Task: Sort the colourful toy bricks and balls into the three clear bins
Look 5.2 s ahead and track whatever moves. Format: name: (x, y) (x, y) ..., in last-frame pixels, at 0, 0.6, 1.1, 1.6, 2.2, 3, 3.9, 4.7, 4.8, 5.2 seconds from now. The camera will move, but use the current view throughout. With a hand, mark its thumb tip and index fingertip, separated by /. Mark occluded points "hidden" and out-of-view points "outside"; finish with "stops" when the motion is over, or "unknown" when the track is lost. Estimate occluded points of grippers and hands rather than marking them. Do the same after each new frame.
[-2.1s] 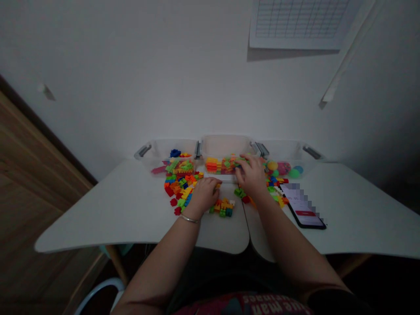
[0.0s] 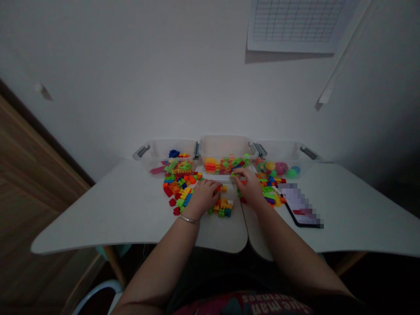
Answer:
light green toy brick: (236, 176) (236, 162) (234, 161) (234, 161) (234, 161) (234, 161) hidden hidden hidden hidden
orange toy brick: (223, 188) (223, 188) (223, 188) (223, 188) (223, 187) (248, 153) (235, 158) hidden hidden hidden
cluster of multicoloured toy bricks: (222, 207) (222, 207) (222, 207) (222, 207) (222, 207) (222, 207) (222, 207) (222, 207) (225, 205) (224, 196)
left hand: (218, 192)/(221, 186) (217, 192)/(221, 185) (218, 192)/(221, 185) (218, 192)/(221, 184) (219, 192)/(221, 185) (218, 191)/(220, 185) (218, 191)/(221, 185) (229, 203)/(230, 189) (231, 214)/(234, 193) (228, 202)/(228, 191)
right hand: (235, 177)/(233, 174) (241, 157)/(238, 156) (238, 168)/(238, 156) (224, 186)/(222, 183) (226, 188)/(224, 186) (244, 155)/(243, 152) (235, 156)/(231, 155) (233, 191)/(238, 178) stops

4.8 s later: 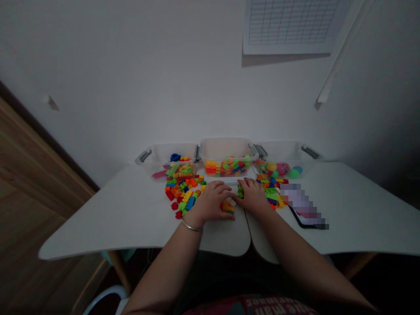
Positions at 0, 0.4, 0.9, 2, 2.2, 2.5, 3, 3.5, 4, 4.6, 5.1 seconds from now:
cluster of multicoloured toy bricks: (226, 208) (226, 199) (222, 192) (224, 194) (224, 194) (224, 193) (224, 194) (223, 196) hidden hidden hidden
bunch of green, red and orange bricks: (241, 192) (240, 189) (235, 189) (235, 190) (232, 190) (232, 190) (232, 193) (231, 192) (230, 193) hidden hidden
left hand: (233, 217)/(235, 196) (230, 205)/(229, 193) (224, 194)/(223, 187) (225, 198)/(227, 190) (223, 198)/(227, 190) (222, 197)/(226, 190) (228, 203)/(230, 191) (225, 201)/(224, 195) (224, 201)/(226, 194) (225, 201)/(232, 195) (220, 192)/(222, 185)
right hand: (233, 194)/(239, 181) (235, 191)/(240, 182) (230, 189)/(234, 183) (233, 193)/(237, 185) (232, 192)/(234, 185) (232, 188)/(228, 182) (237, 191)/(236, 191) (233, 191)/(235, 192) (231, 194)/(236, 192) (238, 187)/(238, 186) (239, 182)/(239, 183)

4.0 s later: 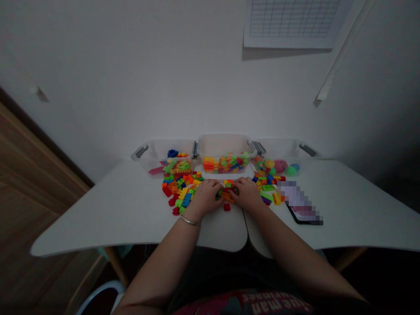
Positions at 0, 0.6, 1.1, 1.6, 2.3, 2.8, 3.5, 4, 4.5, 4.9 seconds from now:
red toy brick: (233, 188) (232, 185) (234, 181) (244, 150) (229, 161) stops
long yellow toy brick: hidden (223, 189) (222, 184) (215, 180) (215, 180) (218, 180) (223, 178) (247, 149) hidden hidden
left hand: (222, 198)/(223, 191) (223, 198)/(230, 192) (217, 189)/(219, 182) (211, 185)/(213, 178) (211, 184)/(213, 177) (214, 183)/(216, 175) (215, 183)/(219, 177) (212, 183)/(216, 180) (212, 184)/(215, 182) (214, 187)/(216, 183)
right hand: (229, 190)/(233, 189) (236, 184)/(235, 183) (237, 179)/(237, 180) (244, 149)/(246, 146) (234, 155)/(232, 151) (225, 177)/(223, 171) (230, 175)/(229, 174) (254, 150)/(249, 146) (237, 156)/(235, 157) (238, 165)/(233, 163)

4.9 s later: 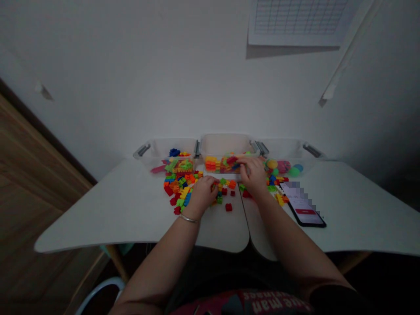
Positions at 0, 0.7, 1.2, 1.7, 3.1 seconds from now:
orange toy brick: (232, 185) (233, 185) (232, 186) (241, 173) hidden
right hand: (241, 165)/(236, 163) (230, 186)/(231, 183) (234, 187)/(230, 185) (241, 172)/(236, 172) (228, 181)/(223, 179)

